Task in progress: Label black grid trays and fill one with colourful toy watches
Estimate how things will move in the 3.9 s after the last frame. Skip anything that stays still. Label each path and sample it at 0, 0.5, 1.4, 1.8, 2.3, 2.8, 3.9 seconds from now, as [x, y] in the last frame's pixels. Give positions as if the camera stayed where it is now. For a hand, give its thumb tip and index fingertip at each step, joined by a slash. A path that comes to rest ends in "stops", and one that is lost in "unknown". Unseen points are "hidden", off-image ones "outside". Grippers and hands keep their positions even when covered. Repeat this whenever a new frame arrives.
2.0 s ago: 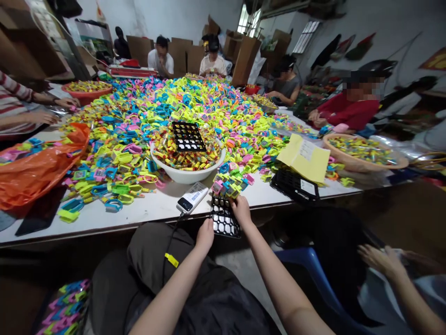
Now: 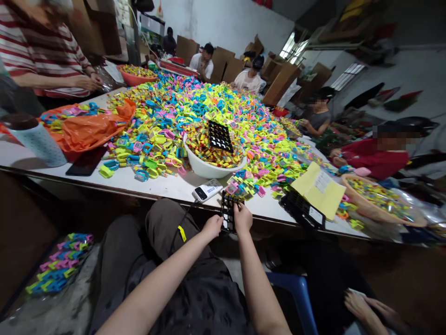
black grid tray: [231, 212] [233, 214] [240, 211] [240, 211] [238, 213] stops
green toy watch: hidden hidden [224, 208] [279, 219] [259, 202] [252, 200] [248, 195]
left hand: [222, 217]/[223, 224] [174, 179]/[177, 175] [221, 233]/[225, 235] [217, 218]/[215, 224] [221, 221]/[217, 228] [228, 221]/[221, 230] [225, 220]/[221, 227]
right hand: [236, 203]/[236, 203] [251, 222]/[247, 218] [220, 214]/[207, 214] [261, 211]/[255, 210] [248, 201]/[246, 200] [247, 201]/[245, 197] [245, 199]/[243, 197]

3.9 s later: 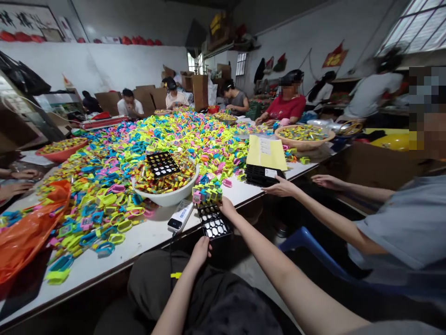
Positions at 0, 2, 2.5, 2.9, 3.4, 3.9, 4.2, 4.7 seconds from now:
black grid tray: [213, 220] [209, 226] [218, 226] [223, 213] [213, 211] [205, 214] [208, 212] [212, 212]
yellow toy watch: hidden hidden hidden hidden hidden [141, 230] [200, 213] [225, 200]
left hand: [209, 234]/[210, 242] [199, 240]/[196, 232] [213, 246]/[215, 242] [207, 247]/[211, 240] [146, 226]/[142, 219] [148, 229]/[146, 228] [194, 234]/[193, 230] [210, 218]/[203, 208]
right hand: [216, 201]/[215, 200] [288, 183]/[276, 187] [299, 169]/[284, 174] [306, 189]/[290, 185] [291, 205]/[284, 194] [212, 226]/[210, 228] [192, 230]/[191, 231] [212, 209]/[214, 211]

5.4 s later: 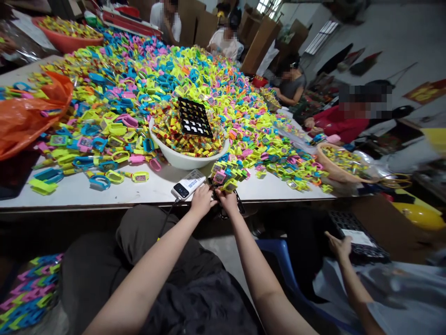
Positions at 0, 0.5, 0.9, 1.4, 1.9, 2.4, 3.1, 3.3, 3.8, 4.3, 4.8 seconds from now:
yellow toy watch: [230, 185] [225, 186] [223, 188] [222, 186] [222, 186] [221, 186] hidden hidden hidden hidden hidden
yellow toy watch: [140, 176] [140, 176] [140, 176] [140, 176] [140, 176] [140, 176] [179, 178] [213, 198] [237, 192] [234, 183] [228, 191]
left hand: [216, 202]/[214, 192] [214, 200]/[213, 193] [214, 201]/[214, 193] [210, 198]/[213, 192] [216, 201]/[214, 191] [213, 199]/[214, 194] [178, 187]/[177, 185] [211, 206]/[211, 203] [215, 191]/[214, 188] [218, 190]/[217, 190] [217, 190]/[215, 194]
right hand: [217, 190]/[216, 190] [216, 189]/[215, 189] [216, 191]/[214, 190] [215, 191]/[214, 189] [217, 192]/[216, 189] [217, 191]/[215, 190] [208, 215]/[208, 202] [205, 212]/[203, 206] [225, 198]/[221, 196] [224, 189]/[221, 187] [222, 193]/[219, 190]

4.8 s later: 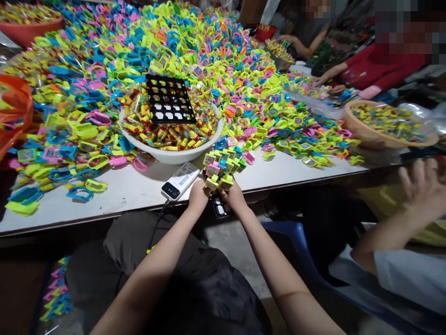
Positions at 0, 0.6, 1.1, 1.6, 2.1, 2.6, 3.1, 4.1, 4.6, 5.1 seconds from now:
black grid tray: [220, 201] [220, 200] [219, 201] [211, 201] [212, 201] [213, 198] [219, 201] stops
yellow toy watch: [226, 182] [226, 182] [223, 181] [216, 181] [217, 180] [216, 181] hidden hidden hidden hidden
yellow toy watch: [96, 184] [96, 184] [96, 184] [96, 184] [96, 184] [96, 184] [96, 185] [194, 222] [212, 228] [248, 191]
left hand: [213, 184]/[212, 188] [212, 185]/[211, 190] [210, 187]/[211, 189] [206, 187]/[206, 189] [206, 186]/[206, 190] [173, 195]/[180, 186] [116, 192]/[119, 191] [161, 246]/[167, 236] [177, 229]/[183, 221] [180, 227]/[185, 222]
right hand: [219, 187]/[215, 184] [219, 188]/[216, 185] [217, 187]/[215, 186] [212, 188]/[212, 188] [212, 188]/[212, 187] [212, 190]/[213, 188] [200, 228]/[197, 215] [170, 217]/[168, 208] [195, 214]/[192, 207] [230, 187]/[231, 187]

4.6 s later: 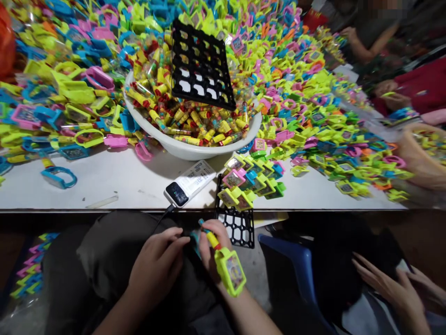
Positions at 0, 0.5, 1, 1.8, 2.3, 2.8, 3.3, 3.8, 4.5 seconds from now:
black grid tray: [236, 218] [236, 218] [234, 217] [233, 218] [232, 216] [232, 217] [232, 217] [227, 216] [218, 223]
yellow toy watch: [229, 270] [279, 217] [258, 207] [251, 197] [248, 194] [249, 197] [244, 194] [240, 193] [239, 185]
left hand: [177, 249]/[186, 239] [181, 247]/[187, 239] [185, 250]/[193, 232] [185, 252]/[191, 236] [186, 251]/[191, 234] [186, 251]/[191, 234] [185, 250]/[191, 234] [190, 247]/[195, 231] [227, 205]/[237, 185]
right hand: [204, 235]/[203, 227] [254, 206]/[252, 203] [242, 204]/[241, 197] [236, 200]/[233, 195] [235, 198]/[232, 194] [235, 200]/[232, 192] [233, 199]/[230, 192] [233, 198]/[231, 192] [226, 197]/[224, 193]

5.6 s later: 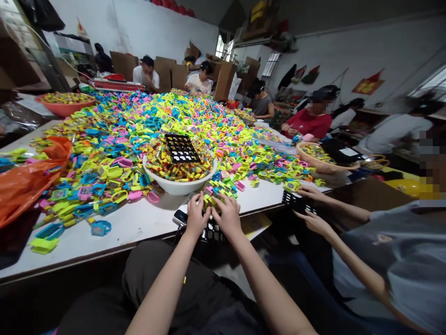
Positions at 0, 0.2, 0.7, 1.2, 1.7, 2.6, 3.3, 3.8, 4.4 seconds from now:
left hand: [209, 207]/[203, 192] [209, 208]/[205, 192] [210, 209]/[208, 195] [198, 210]/[197, 205] [204, 215]/[204, 220] [203, 212]/[202, 210] [203, 212]/[202, 207] [198, 211]/[200, 210] [209, 216]/[210, 215]
right hand: [213, 208]/[212, 198] [215, 207]/[213, 197] [222, 207]/[221, 198] [231, 212]/[231, 204] [218, 213]/[216, 214] [210, 212]/[211, 211] [210, 213]/[211, 213] [212, 213]/[211, 213] [218, 215]/[219, 211]

